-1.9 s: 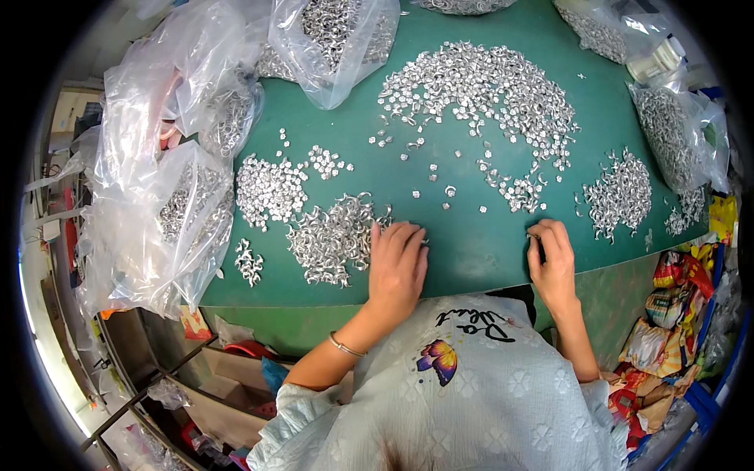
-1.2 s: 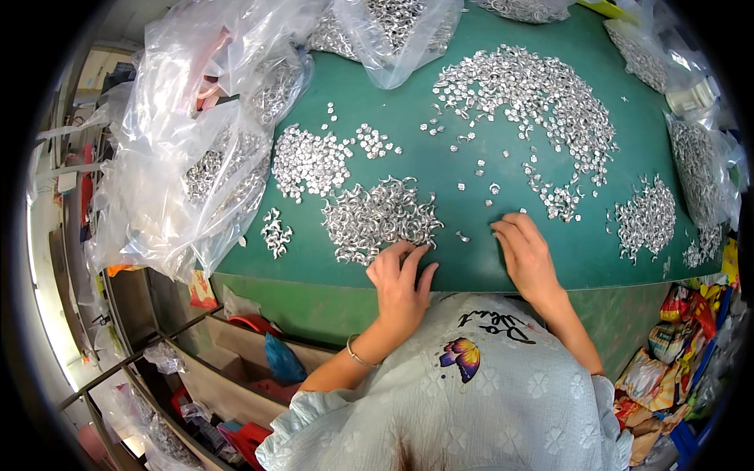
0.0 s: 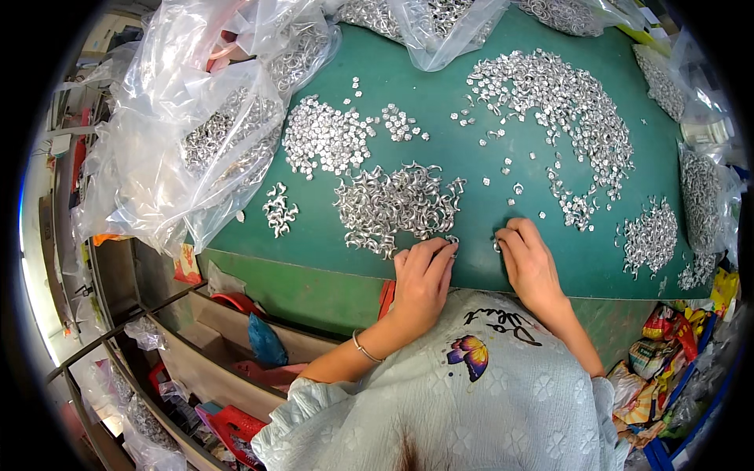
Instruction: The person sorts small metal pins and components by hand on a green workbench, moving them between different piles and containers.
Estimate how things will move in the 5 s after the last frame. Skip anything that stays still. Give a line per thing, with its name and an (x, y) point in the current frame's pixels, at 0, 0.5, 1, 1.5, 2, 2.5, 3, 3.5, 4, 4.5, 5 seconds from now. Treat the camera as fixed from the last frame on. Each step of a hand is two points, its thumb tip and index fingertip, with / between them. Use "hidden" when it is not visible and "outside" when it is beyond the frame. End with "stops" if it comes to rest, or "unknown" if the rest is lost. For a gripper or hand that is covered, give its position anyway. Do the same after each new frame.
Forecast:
small curved silver metal piece: (452, 239) (478, 215) (499, 245) hidden hidden hidden hidden hidden hidden hidden hidden
left hand: (450, 266)/(454, 245) (437, 249)/(442, 231) (435, 246)/(433, 227) (458, 236)/(467, 208) (482, 231)/(495, 209) (521, 177)/(532, 166) (520, 222)/(534, 205) (510, 222)/(526, 204) (517, 219)/(522, 208) (506, 231)/(513, 218) (489, 239)/(499, 223)
right hand: (498, 249)/(498, 233) (487, 233)/(488, 219) (489, 253)/(498, 236) (565, 249)/(578, 248) (547, 224)/(573, 193) (596, 181)/(596, 169) (556, 242)/(561, 229) (571, 238)/(581, 223) (563, 249)/(568, 244) (561, 245)/(567, 239) (536, 229)/(541, 220)

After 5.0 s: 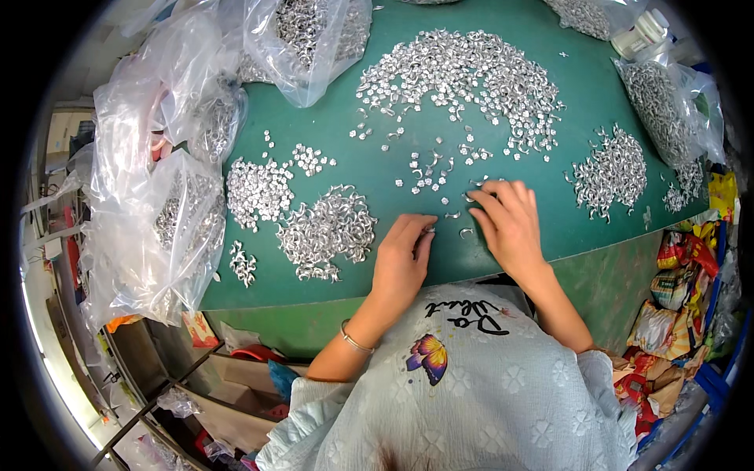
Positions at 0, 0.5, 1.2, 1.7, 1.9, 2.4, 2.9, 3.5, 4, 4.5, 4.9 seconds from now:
left hand: (428, 234)/(432, 216) (468, 244)/(468, 225) (381, 243)/(388, 218) (415, 197)/(412, 171) (431, 181)/(432, 161) (448, 203)/(454, 187) (442, 214)/(439, 191) (427, 196)/(428, 176) (440, 230)/(440, 209) (423, 242)/(427, 222) (425, 229)/(431, 214)
right hand: (474, 208)/(475, 198) (486, 222)/(488, 218) (485, 211)/(485, 206) (477, 188)/(478, 179) (473, 191)/(473, 182) (469, 182)/(457, 169) (483, 192)/(472, 175) (459, 194)/(459, 183) (458, 223)/(459, 205) (465, 212)/(459, 195) (470, 210)/(468, 197)

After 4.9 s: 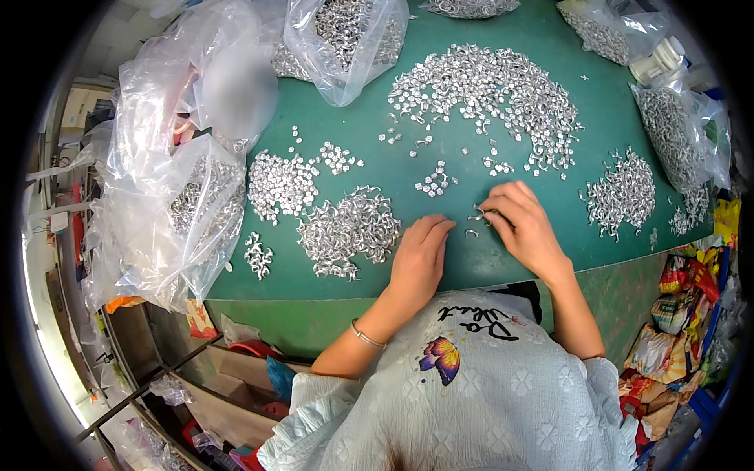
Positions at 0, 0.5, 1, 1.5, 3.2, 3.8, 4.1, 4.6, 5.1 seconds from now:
bunch of small silver metal parts: (551, 124) (551, 124) (551, 124) (551, 124) (551, 124) (551, 124) (551, 124) (556, 121) (508, 147)
left hand: (443, 236)/(451, 222) (463, 247)/(461, 232) (425, 253)/(418, 233) (481, 254)/(484, 231) (478, 249)/(506, 234) (443, 227)/(448, 197) (522, 206)/(540, 175) (527, 126)/(524, 94) (468, 133)/(487, 111)
right hand: (488, 221)/(487, 208) (486, 229)/(478, 201) (468, 242)/(467, 217) (511, 243)/(518, 224) (510, 158)/(514, 139) (517, 197)/(528, 189) (572, 176)/(582, 172) (560, 133)/(572, 112) (485, 172)/(490, 131)

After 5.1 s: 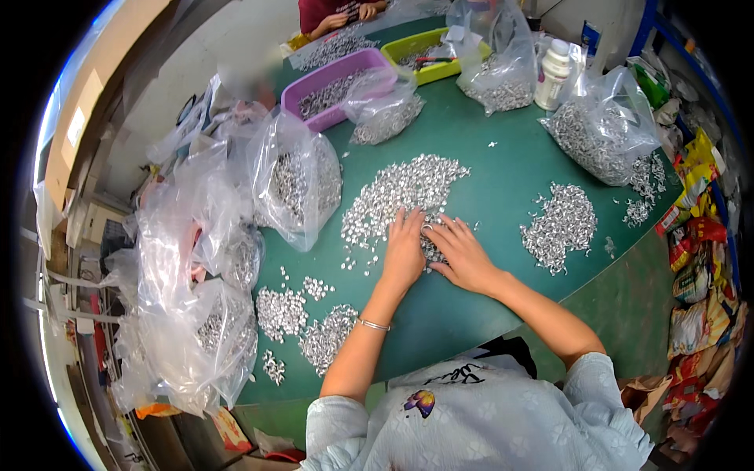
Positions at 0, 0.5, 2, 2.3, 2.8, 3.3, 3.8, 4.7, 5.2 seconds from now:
bunch of small silver metal parts: (432, 244) (436, 262) stops
left hand: (412, 238)/(421, 214) (434, 293)/(432, 264) (427, 243)/(427, 237) (425, 255)/(434, 246) (438, 257)/(442, 248) (427, 254)/(432, 243) (443, 266)/(436, 259) (406, 307)/(408, 295) (413, 311)/(397, 284)
right hand: (433, 265)/(425, 232) (472, 281)/(469, 273) (454, 248)/(453, 241) (462, 243)/(461, 238) (465, 228)/(463, 221) (482, 217)/(476, 218) (477, 238)/(467, 241) (627, 145)/(616, 137) (558, 161)/(561, 139)

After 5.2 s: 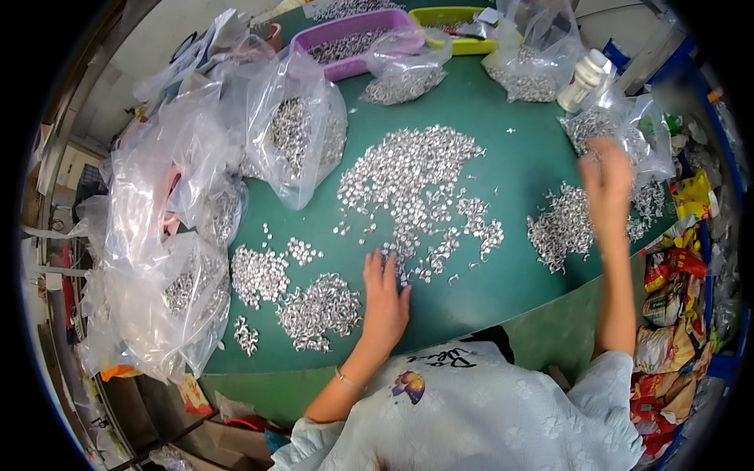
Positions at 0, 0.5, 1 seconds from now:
bunch of small silver metal parts: (448, 241) (442, 214) (450, 215)
left hand: (405, 287)/(393, 256) (427, 242)/(435, 212) (417, 264)/(422, 235)
right hand: (582, 163)/(589, 143) (439, 236)/(441, 208) (460, 270)/(454, 257)

